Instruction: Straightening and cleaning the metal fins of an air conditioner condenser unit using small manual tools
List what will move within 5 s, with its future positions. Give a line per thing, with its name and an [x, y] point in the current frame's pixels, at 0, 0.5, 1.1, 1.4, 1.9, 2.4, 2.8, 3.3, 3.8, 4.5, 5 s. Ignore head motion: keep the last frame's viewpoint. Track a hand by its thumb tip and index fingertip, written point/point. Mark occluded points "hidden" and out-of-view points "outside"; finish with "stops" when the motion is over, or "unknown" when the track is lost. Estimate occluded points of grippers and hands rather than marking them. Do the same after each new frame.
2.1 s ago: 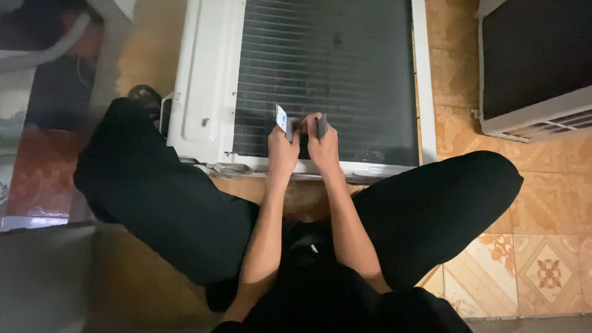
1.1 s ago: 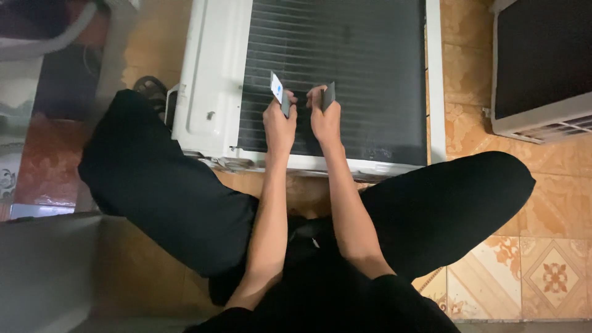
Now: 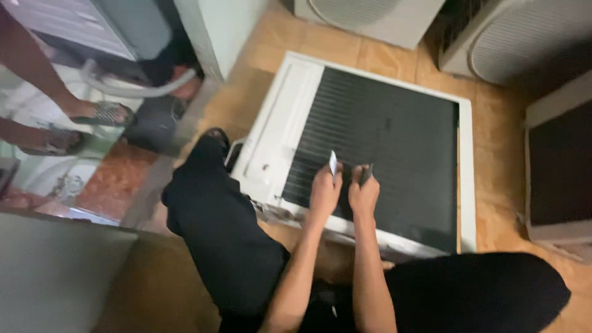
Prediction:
flat metal blade with white and blue label: [333, 166] [331, 167] [339, 163] [339, 167] [346, 167] [345, 163] [354, 165] [352, 165] [353, 163] [355, 190] [369, 195]
plain dark gray flat blade: [365, 175] [380, 178] [367, 173] [375, 177] [377, 178] [370, 173] [370, 170] [377, 171] [370, 172] [400, 199] [389, 201]
left hand: [342, 174]/[341, 167] [343, 171]/[343, 168] [344, 175]/[342, 172] [348, 177]/[350, 171] [352, 181]/[351, 173] [352, 179]/[349, 172] [352, 181]/[355, 169] [355, 179]/[356, 171] [355, 177]/[347, 172] [371, 200]/[368, 193] [370, 208]/[371, 199]
right hand: [358, 167]/[355, 176] [370, 168]/[359, 170] [360, 172]/[359, 171] [368, 172]/[364, 172] [369, 173]/[363, 173] [363, 175]/[368, 165] [363, 173]/[363, 171] [370, 170]/[368, 179] [364, 177]/[366, 168] [395, 191]/[383, 191] [384, 191]/[377, 196]

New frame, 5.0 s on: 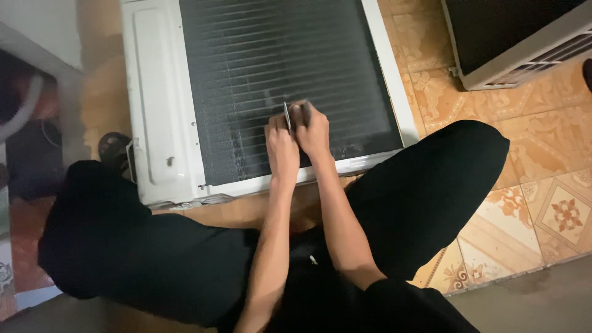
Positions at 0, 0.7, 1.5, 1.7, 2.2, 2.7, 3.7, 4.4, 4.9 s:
flat metal blade with white and blue label: [287, 117] [286, 117] [279, 122] stops
plain dark gray flat blade: [306, 113] [312, 108] [311, 110] [311, 110] [321, 108] [311, 112] [306, 112] [306, 110] [318, 108]
right hand: [295, 105]/[292, 114] [300, 103]/[295, 111] [303, 103]/[296, 109] [300, 105]/[294, 111] [310, 101]/[299, 109] [301, 106]/[294, 112] [295, 108]/[287, 115] [295, 107]/[287, 113] [303, 100]/[292, 109]

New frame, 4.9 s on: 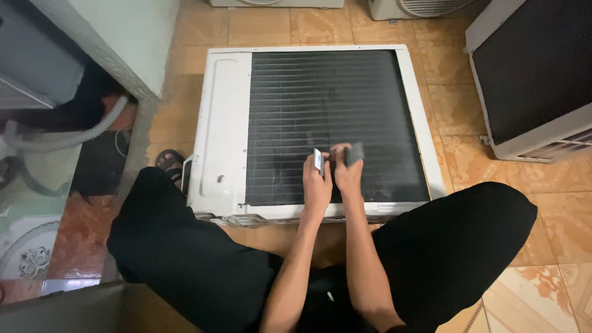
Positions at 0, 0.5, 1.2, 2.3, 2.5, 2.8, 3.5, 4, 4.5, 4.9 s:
flat metal blade with white and blue label: [318, 161] [318, 158] [314, 154] [307, 159] [314, 155] [312, 155] [311, 155] [302, 156] [308, 152] [302, 155]
plain dark gray flat blade: [353, 154] [350, 155] [340, 156] [344, 155] [338, 155] [336, 154] [332, 154] [334, 154] [334, 153] [342, 154]
left hand: [329, 162]/[327, 156] [326, 163]/[325, 159] [321, 163]/[321, 162] [318, 158]/[318, 157] [318, 163]/[320, 160] [319, 163]/[320, 161] [314, 158]/[319, 158] [311, 160]/[309, 154] [313, 160]/[315, 156] [313, 158]/[314, 156]
right hand: [341, 144]/[331, 151] [340, 147]/[328, 152] [330, 150]/[321, 154] [333, 149]/[322, 155] [329, 150]/[319, 158] [324, 151]/[318, 156] [324, 155]/[316, 154] [324, 150]/[319, 154] [324, 148]/[317, 157] [329, 145]/[322, 151]

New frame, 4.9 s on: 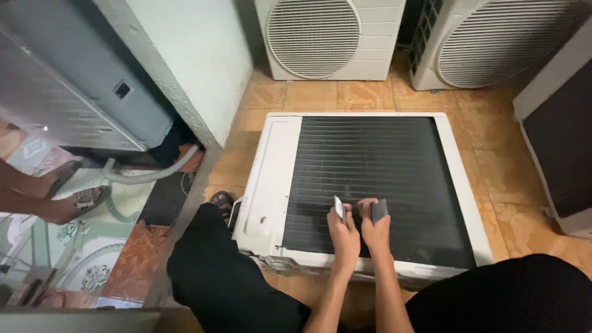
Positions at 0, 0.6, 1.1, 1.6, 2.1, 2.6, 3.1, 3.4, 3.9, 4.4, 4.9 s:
plain dark gray flat blade: [378, 210] [372, 208] [368, 208] [368, 209] [366, 209] [364, 211] [365, 210] [369, 209] [368, 208] [362, 210] [358, 210]
right hand: [366, 201]/[358, 206] [360, 207]/[353, 208] [356, 206]/[350, 209] [359, 206]/[351, 208] [358, 205]/[351, 208] [359, 205]/[352, 210] [357, 204]/[353, 210] [360, 203]/[354, 208] [359, 206]/[356, 206] [351, 208]/[349, 208] [343, 209]/[345, 214]

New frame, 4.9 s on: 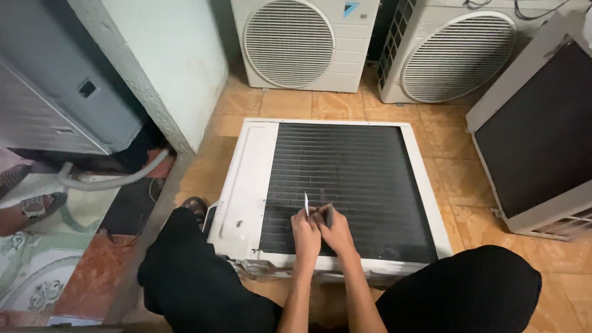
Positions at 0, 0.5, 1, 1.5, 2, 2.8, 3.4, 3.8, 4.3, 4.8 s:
flat metal blade with white and blue label: [307, 205] [306, 204] [302, 207] [306, 207] [305, 207] [304, 204] [301, 209] [297, 208] [294, 206] [291, 207]
plain dark gray flat blade: [330, 216] [327, 214] [323, 216] [324, 215] [325, 215] [327, 214] [320, 216] stops
left hand: [312, 215]/[315, 211] [310, 217]/[312, 214] [310, 224]/[309, 210] [309, 223]/[313, 211] [310, 223]/[312, 212] [306, 220]/[308, 206] [304, 224]/[307, 212] [302, 223]/[304, 212] [299, 219]/[300, 209] [297, 219]/[297, 211]
right hand: [316, 215]/[318, 219] [315, 209]/[314, 218] [311, 215]/[313, 219] [312, 213]/[312, 217] [313, 215]/[312, 215] [320, 208]/[313, 212] [313, 210]/[309, 213] [309, 211]/[304, 214] stops

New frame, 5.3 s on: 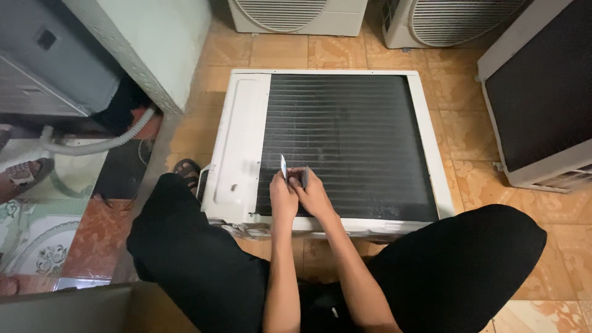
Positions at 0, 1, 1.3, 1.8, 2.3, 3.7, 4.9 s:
flat metal blade with white and blue label: [284, 168] [279, 166] [277, 166] [276, 169] [275, 169] [258, 168] [260, 166]
plain dark gray flat blade: [304, 179] [299, 174] [296, 175] [299, 176] [296, 173] [278, 172] [278, 173]
left hand: [289, 182]/[288, 172] [284, 182]/[283, 172] [284, 178]/[285, 170] [282, 178]/[284, 173] [283, 176]/[285, 172] [268, 176]/[260, 168] [269, 176]/[262, 170]
right hand: [290, 178]/[290, 172] [290, 174]/[287, 163] [288, 174]/[286, 165] [290, 176]/[285, 167] [284, 175]/[282, 164] [270, 175]/[269, 165] [266, 177]/[266, 166]

